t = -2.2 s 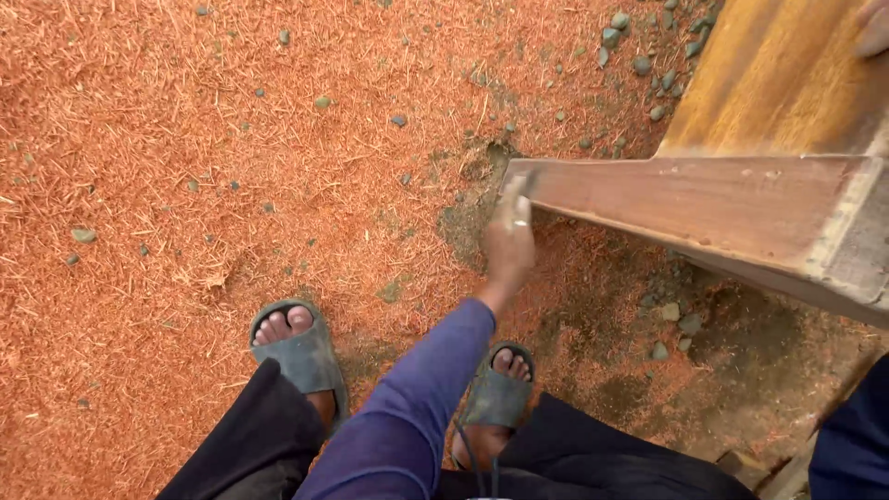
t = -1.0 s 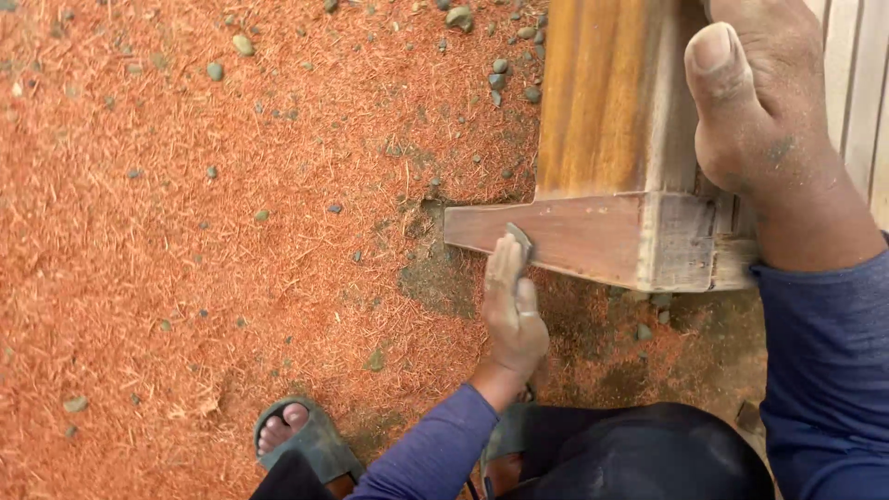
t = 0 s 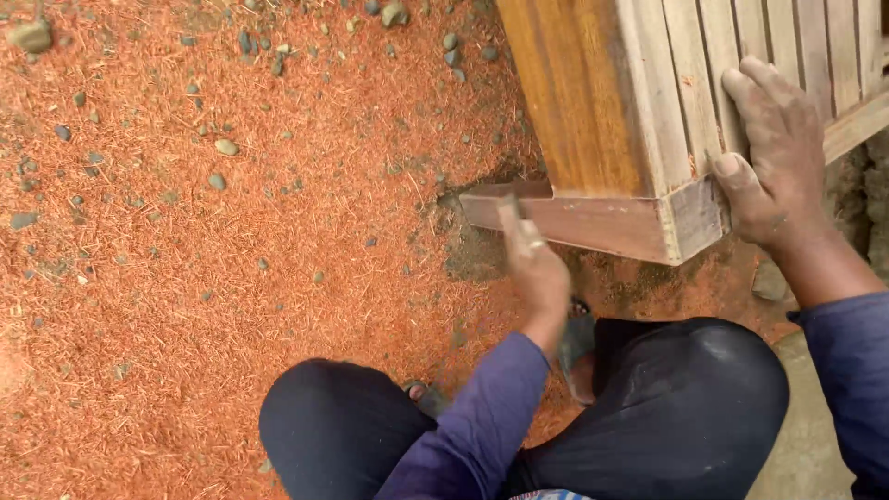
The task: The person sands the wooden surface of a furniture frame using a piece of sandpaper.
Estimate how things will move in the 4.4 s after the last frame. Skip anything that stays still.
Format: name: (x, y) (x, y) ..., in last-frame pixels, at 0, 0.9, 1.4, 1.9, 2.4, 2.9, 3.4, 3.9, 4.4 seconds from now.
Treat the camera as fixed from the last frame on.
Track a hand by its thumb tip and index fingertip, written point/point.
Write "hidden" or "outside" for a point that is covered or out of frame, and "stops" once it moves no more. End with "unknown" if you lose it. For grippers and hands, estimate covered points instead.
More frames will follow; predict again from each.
folded gray sandpaper: (514, 207) (257, 227) (388, 126) (886, 87) (842, 374) (666, 283) (679, 254) (664, 240) (678, 255)
left hand: (527, 221)/(509, 194) (238, 220)/(243, 218) (367, 94)/(355, 112) outside/(850, 48) (786, 87)/(844, 14) (785, 75)/(808, 38) (788, 42)/(795, 24) (791, 57)/(809, 38) (770, 77)/(784, 58)

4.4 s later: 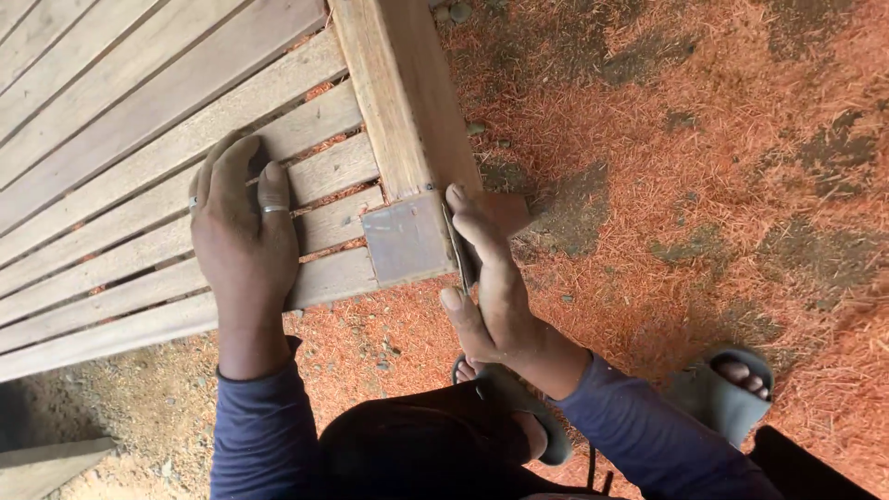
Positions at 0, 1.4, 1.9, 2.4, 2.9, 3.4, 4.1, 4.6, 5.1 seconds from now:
folded gray sandpaper: (457, 247) (464, 245) (488, 233) (464, 267) (474, 249) (476, 250) (476, 246) (474, 256) hidden
left hand: (271, 170)/(256, 145) (278, 246)/(254, 209) (278, 242)/(258, 208) (277, 243)/(254, 207) (282, 247)/(256, 211) stops
right hand: (454, 284)/(465, 208) (485, 271)/(469, 207) (506, 250)/(491, 204) (481, 291)/(461, 225) (493, 272)/(471, 211) (490, 269)/(470, 208) (489, 265)/(472, 207) (468, 277)/(469, 207) unknown

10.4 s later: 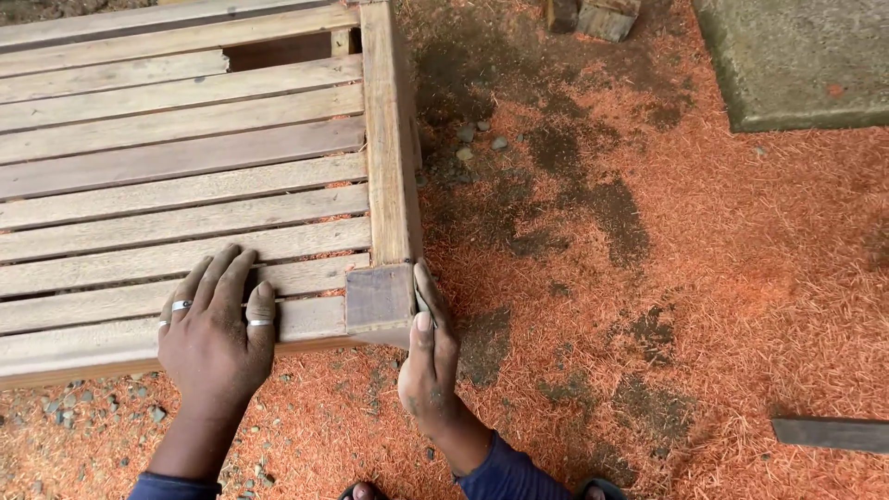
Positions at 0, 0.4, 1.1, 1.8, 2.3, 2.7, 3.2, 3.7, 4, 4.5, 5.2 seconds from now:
folded gray sandpaper: (421, 301) (426, 294) (420, 313) (423, 329) (428, 324) (429, 332) (427, 317) (433, 289) (428, 294) (429, 293) (432, 300)
right hand: (426, 315)/(419, 269) (432, 307)/(416, 266) (422, 328)/(421, 279) (423, 344)/(426, 297) (428, 339)/(428, 295) (425, 339)/(427, 292) (430, 333)/(425, 285) (438, 302)/(419, 265) (435, 307)/(426, 266) (438, 302)/(426, 264) (439, 314)/(419, 286)

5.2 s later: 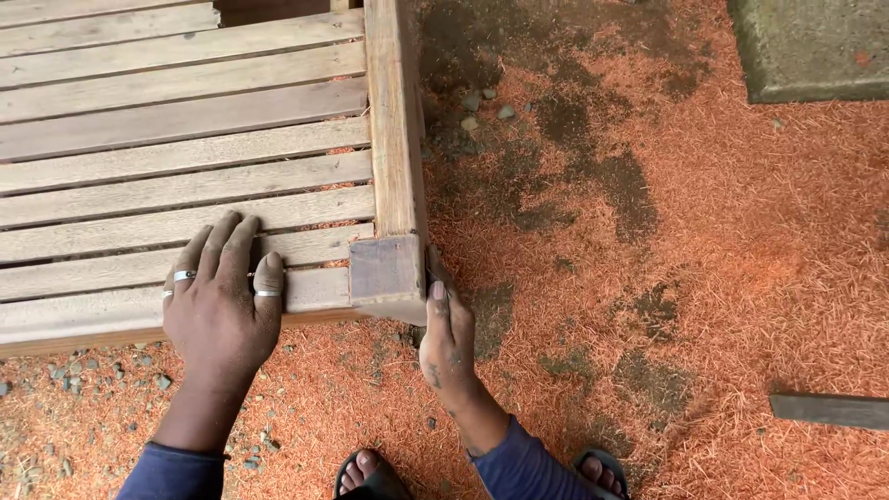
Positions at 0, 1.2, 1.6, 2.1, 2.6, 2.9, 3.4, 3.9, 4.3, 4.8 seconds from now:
folded gray sandpaper: (432, 274) (427, 268) (433, 288) (431, 299) (436, 293) (437, 292) (432, 304) (436, 291) stops
right hand: (439, 289)/(419, 259) (437, 284)/(428, 234) (441, 305)/(432, 262) (438, 311)/(426, 271) (438, 306)/(432, 270) (438, 307)/(424, 278) (436, 318)/(430, 273) (439, 306)/(418, 290) (440, 308)/(418, 301) (441, 310)/(433, 264)

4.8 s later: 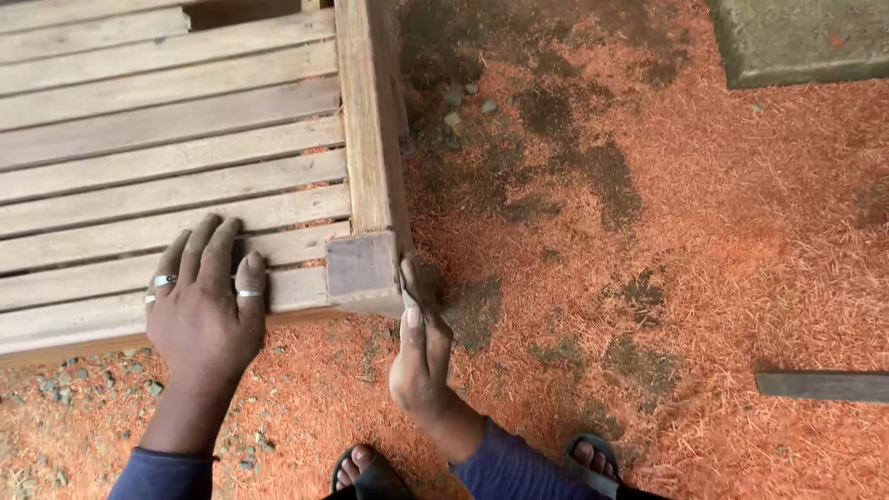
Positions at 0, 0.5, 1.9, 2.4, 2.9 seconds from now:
folded gray sandpaper: (408, 294) (419, 280) (405, 291) (421, 285) (413, 280)
right hand: (415, 310)/(407, 265) (426, 296)/(399, 296) (394, 301)/(401, 254) (425, 306)/(412, 309) (421, 296)/(415, 252)

